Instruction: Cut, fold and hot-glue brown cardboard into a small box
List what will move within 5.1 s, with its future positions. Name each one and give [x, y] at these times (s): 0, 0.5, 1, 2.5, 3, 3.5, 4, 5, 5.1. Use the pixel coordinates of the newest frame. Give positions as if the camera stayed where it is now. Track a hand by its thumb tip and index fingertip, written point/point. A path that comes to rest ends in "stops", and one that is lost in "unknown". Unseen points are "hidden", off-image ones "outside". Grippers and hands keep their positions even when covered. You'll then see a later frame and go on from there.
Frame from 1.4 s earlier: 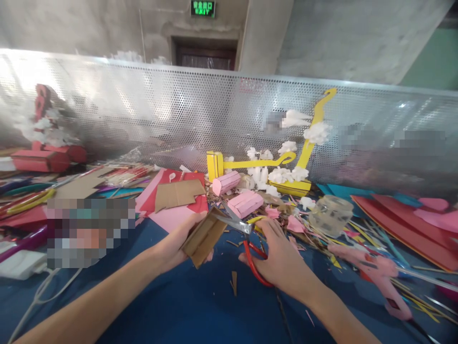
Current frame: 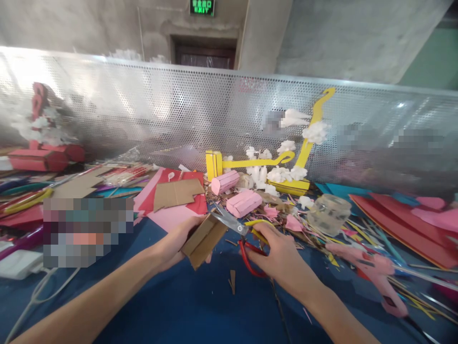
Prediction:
scissors with red and yellow handles: [245, 231] [242, 232] [243, 235] [252, 227] [246, 236] [242, 242] stops
small folded cardboard box: [204, 241] [206, 246] [206, 246] [201, 229] [211, 228] [228, 237] [231, 248] [173, 202] [171, 201]
left hand: [206, 218]/[216, 238] [210, 220]/[217, 243] [210, 221]/[216, 240] [203, 213]/[216, 218] [204, 205]/[214, 216] [232, 256]/[235, 224] [231, 262]/[235, 232] unknown
right hand: [246, 246]/[248, 233] [244, 245]/[245, 232] [245, 249]/[250, 247] [246, 237]/[250, 228] [253, 239]/[255, 234] [246, 242]/[242, 235] [255, 235]/[245, 233] [271, 259]/[275, 258] [270, 258]/[275, 258]

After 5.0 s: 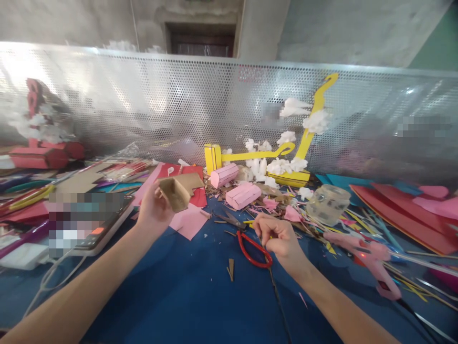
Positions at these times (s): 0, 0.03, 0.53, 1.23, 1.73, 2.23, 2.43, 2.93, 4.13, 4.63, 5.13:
scissors with red and yellow handles: [244, 230] [244, 230] [244, 230] [244, 230] [244, 230] [244, 230] [244, 230] [243, 229] [241, 231] [229, 226] [228, 224]
small folded cardboard box: [171, 195] [169, 194] [134, 191] [123, 194] [119, 198] [171, 222] [174, 226] stops
flat brown cardboard sheet: [190, 182] [190, 182] [190, 182] [177, 184] [175, 183] [189, 141] [215, 167] [195, 160] [180, 161] [191, 166] [193, 166]
right hand: [267, 247]/[271, 246] [266, 247]/[271, 246] [208, 204]/[208, 206] [178, 188]/[181, 182] [171, 196]/[171, 189] [218, 152]/[216, 151] [250, 183]/[237, 179] [248, 224]/[248, 222] [237, 246]/[239, 238] [225, 244]/[231, 235] [225, 244]/[232, 237]

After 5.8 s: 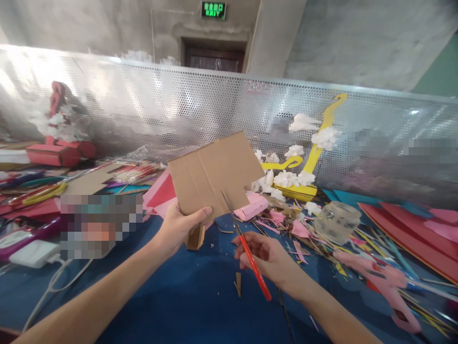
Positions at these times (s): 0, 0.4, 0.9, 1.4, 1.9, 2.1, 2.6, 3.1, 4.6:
scissors with red and yellow handles: [242, 237] [244, 241] [243, 239] [241, 238] [244, 238] [243, 237] [242, 236] [246, 239] [247, 246]
flat brown cardboard sheet: [214, 177] [213, 176] [216, 178] [214, 177] [224, 185] [223, 186] [221, 191] [224, 192] [188, 168]
left hand: [214, 208]/[208, 198] [214, 206]/[208, 200] [216, 210]/[211, 198] [216, 211]/[211, 198] [225, 223]/[220, 212] [223, 221]/[219, 210] [215, 209]/[214, 205] [218, 214]/[218, 210] [179, 185]/[175, 183]
right hand: [237, 258]/[241, 253] [235, 277]/[240, 251] [234, 259]/[239, 249] [229, 265]/[238, 248] [242, 251]/[242, 246] [237, 250]/[239, 248] [241, 250]/[241, 254] [238, 245]/[246, 252] [234, 263]/[246, 246]

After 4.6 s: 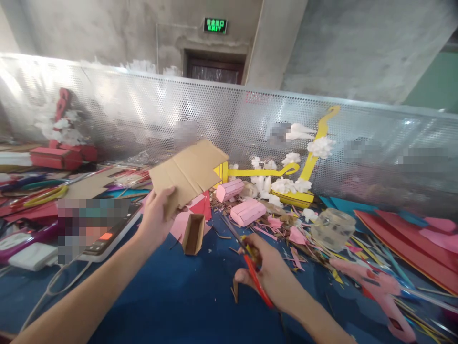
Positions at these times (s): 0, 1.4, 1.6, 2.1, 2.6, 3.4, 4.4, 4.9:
scissors with red and yellow handles: [245, 250] [265, 227] [260, 227] [263, 225] [247, 238] [247, 240] [250, 240] [247, 241]
flat brown cardboard sheet: [188, 173] [213, 210] [215, 211] [213, 194] [210, 199] [212, 208] stops
left hand: [180, 189]/[176, 188] [192, 209]/[194, 208] [193, 210]/[196, 210] [190, 188]/[201, 196] [208, 208]/[207, 203] [212, 210]/[209, 204] [214, 215]/[212, 206] [210, 214]/[211, 211]
right hand: [232, 267]/[243, 251] [275, 231]/[272, 219] [272, 233]/[270, 220] [264, 234]/[263, 223] [246, 249]/[238, 251] [242, 252]/[232, 257] [244, 259]/[239, 260] [238, 267]/[231, 255]

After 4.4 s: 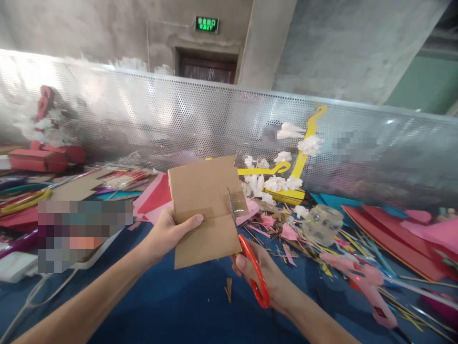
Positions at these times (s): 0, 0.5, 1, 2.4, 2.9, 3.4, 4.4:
scissors with red and yellow handles: [241, 239] [236, 241] [242, 246] [230, 237] [231, 237] [243, 237] [260, 256]
flat brown cardboard sheet: [206, 210] [205, 212] [210, 218] [199, 220] [199, 217] [181, 198] [176, 191]
left hand: [205, 215]/[204, 206] [202, 215]/[203, 212] [208, 220]/[208, 209] [197, 210]/[197, 208] [197, 208]/[196, 206] [181, 192]/[177, 189] [174, 191]/[183, 194]
right hand: [235, 259]/[231, 259] [229, 267]/[224, 255] [235, 273]/[223, 253] [223, 274]/[217, 260] [222, 266]/[220, 262] [242, 252]/[242, 238] [245, 231]/[245, 241]

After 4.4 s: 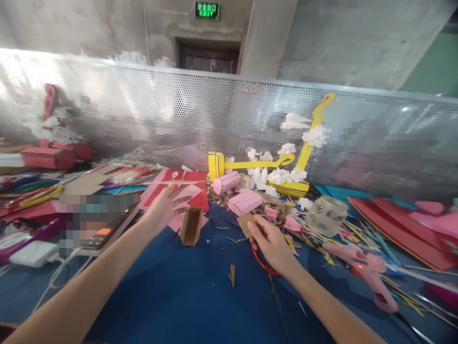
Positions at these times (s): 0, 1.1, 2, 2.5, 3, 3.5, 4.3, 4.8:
small folded cardboard box: [191, 226] [220, 232] [227, 239] [226, 232] [224, 231] [229, 232] [225, 240] [235, 241]
flat brown cardboard sheet: [180, 183] [187, 203] stops
small square cardboard piece: [246, 225] [247, 224] [235, 236] [233, 235] [233, 233] [234, 234] [225, 215] [232, 229]
left hand: [178, 184]/[187, 187] [225, 252]/[215, 224] [227, 258]/[233, 222] [216, 242]/[226, 220] [218, 240]/[229, 218] [215, 240]/[230, 225] [219, 221]/[222, 213] [225, 237]/[234, 223]
right hand: [248, 221]/[248, 231] [253, 226]/[252, 229] [239, 252]/[241, 234] [239, 249]/[236, 229] [240, 246]/[235, 227] [240, 247]/[235, 227] [245, 237]/[243, 214] [240, 238]/[235, 228]

